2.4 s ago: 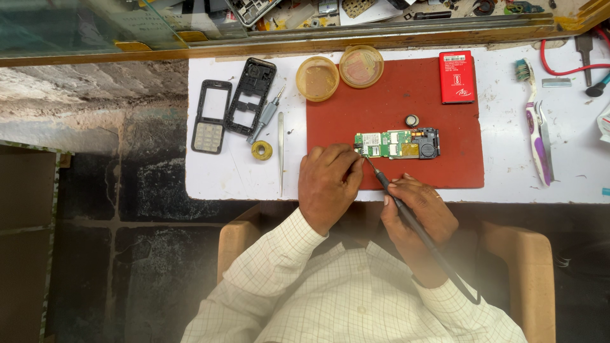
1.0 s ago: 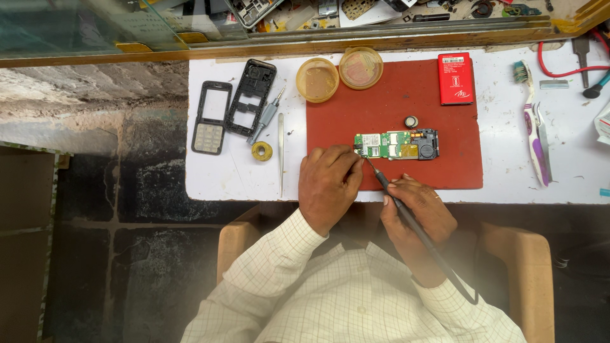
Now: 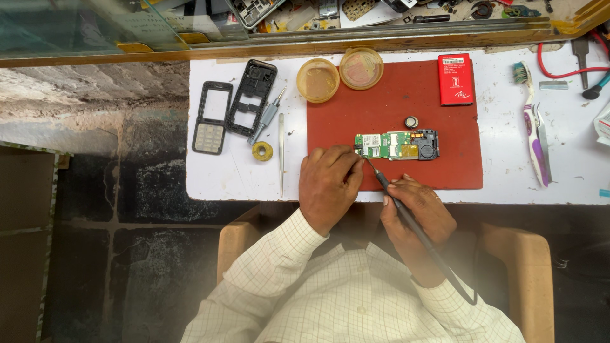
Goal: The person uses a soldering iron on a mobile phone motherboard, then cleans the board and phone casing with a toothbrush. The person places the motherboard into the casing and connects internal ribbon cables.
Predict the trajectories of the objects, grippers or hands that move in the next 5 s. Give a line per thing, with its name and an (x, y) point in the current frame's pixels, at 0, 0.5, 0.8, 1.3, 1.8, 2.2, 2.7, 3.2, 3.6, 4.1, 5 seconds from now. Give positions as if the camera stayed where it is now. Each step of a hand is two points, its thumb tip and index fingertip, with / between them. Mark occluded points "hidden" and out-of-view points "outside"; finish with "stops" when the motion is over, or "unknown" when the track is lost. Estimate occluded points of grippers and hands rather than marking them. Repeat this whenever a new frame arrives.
black soldering iron: (408, 215) (408, 215) (407, 215) (413, 215) (433, 215) (546, 229) outside outside outside outside outside
left hand: (360, 162)/(358, 157) (360, 162)/(359, 157) (360, 162)/(358, 157) (360, 162)/(358, 157) (361, 164)/(358, 157) (362, 166)/(360, 159) (364, 167)/(361, 161) (372, 157)/(371, 151) (360, 156)/(360, 151) (348, 155)/(346, 151) (346, 158)/(345, 153)
right hand: (386, 194)/(391, 187) (386, 193)/(391, 186) (386, 194)/(391, 186) (391, 194)/(397, 186) (414, 198)/(421, 189) (530, 211)/(528, 203) unknown

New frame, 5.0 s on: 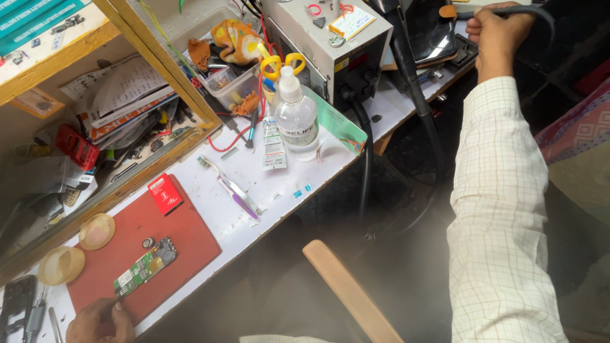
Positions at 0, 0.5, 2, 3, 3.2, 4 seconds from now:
purple and white toothbrush: (228, 187) (228, 187) (228, 187) (228, 187) (228, 187) (203, 153)
straight thin metal tool: (55, 327) (55, 327) (55, 327) (47, 312) (47, 302) (35, 303)
small yellow solder spool: outside outside outside (27, 339) (25, 332) (7, 339)
left hand: (117, 302)/(114, 299) (119, 302)/(116, 297) (59, 339)/(37, 341) (57, 331)/(58, 329) (57, 320)/(53, 313) (112, 307)/(83, 290)
right hand: (480, 11)/(486, 9) (489, 13)/(485, 19) (157, 277)/(151, 271) (147, 314)/(140, 308) (147, 316)/(141, 312) (203, 159)/(200, 149)

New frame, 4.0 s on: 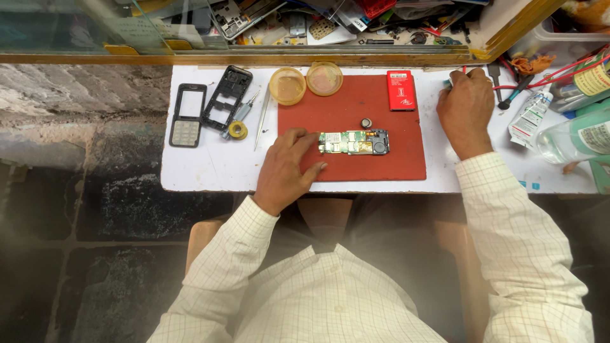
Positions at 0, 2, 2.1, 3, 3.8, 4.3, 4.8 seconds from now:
purple and white toothbrush: (447, 86) hidden hidden (376, 199) (341, 188) (346, 200) (341, 180)
left hand: (322, 166)/(315, 135) (322, 161)/(319, 137) (322, 157)/(320, 140) (322, 153)/(312, 154) stops

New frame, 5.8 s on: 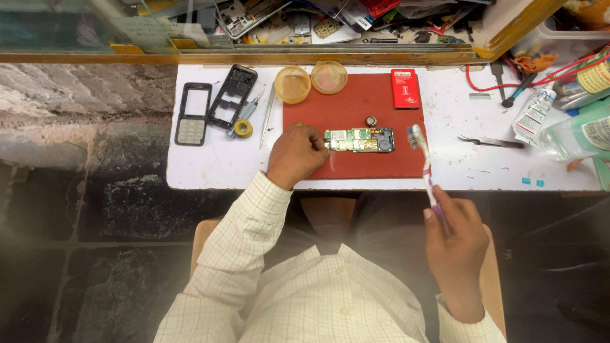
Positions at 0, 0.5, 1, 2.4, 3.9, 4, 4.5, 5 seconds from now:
purple and white toothbrush: (429, 181) (460, 136) (451, 116) stops
curved metal tweezers: (492, 142) (492, 142) (486, 131) (496, 123) stops
left hand: (323, 150)/(316, 149) (323, 152)/(315, 151) (321, 152)/(316, 150) (315, 147)/(321, 133) (332, 146)/(323, 127) (332, 146)/(323, 126) (330, 146)/(321, 128) (338, 144)/(341, 137)
right hand: (428, 212)/(435, 187) (460, 154)/(468, 146) (479, 134)/(482, 127) (356, 154)/(353, 112) (359, 149)/(372, 109) stops

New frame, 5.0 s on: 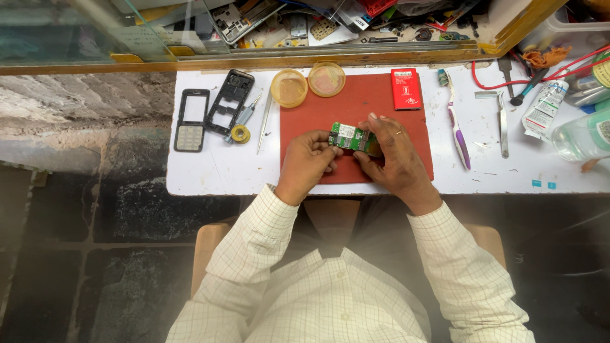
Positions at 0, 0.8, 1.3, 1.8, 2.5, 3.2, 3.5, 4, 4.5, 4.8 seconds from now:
green phone motherboard: (362, 141) (360, 141) (360, 140) (362, 142) (359, 145) (362, 144) (362, 147) (363, 160) (366, 160) (371, 157)
left hand: (336, 149)/(340, 140) (335, 147)/(339, 141) (329, 148)/(336, 138) (326, 148)/(325, 135) (327, 158)/(323, 147) (327, 155)/(322, 146) (331, 160)/(323, 140) (338, 143)/(334, 126) (337, 139)/(335, 127) (259, 82)/(241, 71)
right hand: (358, 152)/(371, 115) (355, 154)/(368, 119) (355, 154)/(368, 118) (355, 154)/(369, 117) (355, 156)/(365, 114) (402, 142)/(410, 124) (381, 159)/(390, 133) (379, 159)/(389, 137) (387, 141)/(397, 114) (388, 130)/(399, 111)

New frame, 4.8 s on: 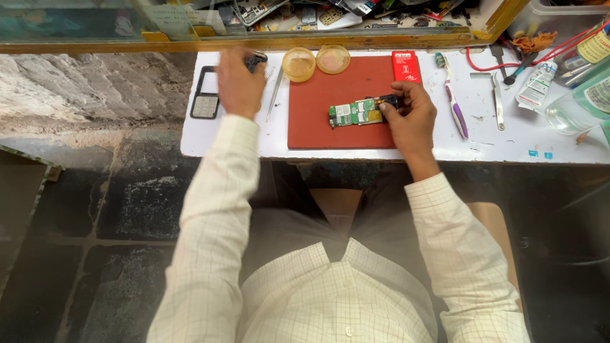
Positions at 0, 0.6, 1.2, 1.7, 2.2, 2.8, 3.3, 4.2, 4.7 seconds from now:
purple and white toothbrush: (451, 95) (447, 91) (468, 94) (333, 124) (313, 118) (335, 97) (311, 121) (318, 117) (312, 124)
black phone casing frame: (254, 65) (246, 74) (262, 85) (294, 110) (292, 113) (297, 113) (296, 116) stops
left hand: (265, 66)/(249, 56) (252, 72)/(236, 71) (253, 74)/(254, 73) (269, 78)/(302, 80) (266, 80)/(298, 63) (272, 79)/(308, 84) (272, 79)/(312, 93) (274, 78)/(313, 92) (274, 76)/(313, 88)
right hand: (382, 105)/(391, 86) (434, 99)/(447, 88) (457, 113)/(467, 95) (340, 149)/(337, 127) (321, 143)/(316, 118) (356, 109)/(338, 95) (324, 146)/(313, 125) (336, 140)/(320, 121) (328, 147)/(312, 124)

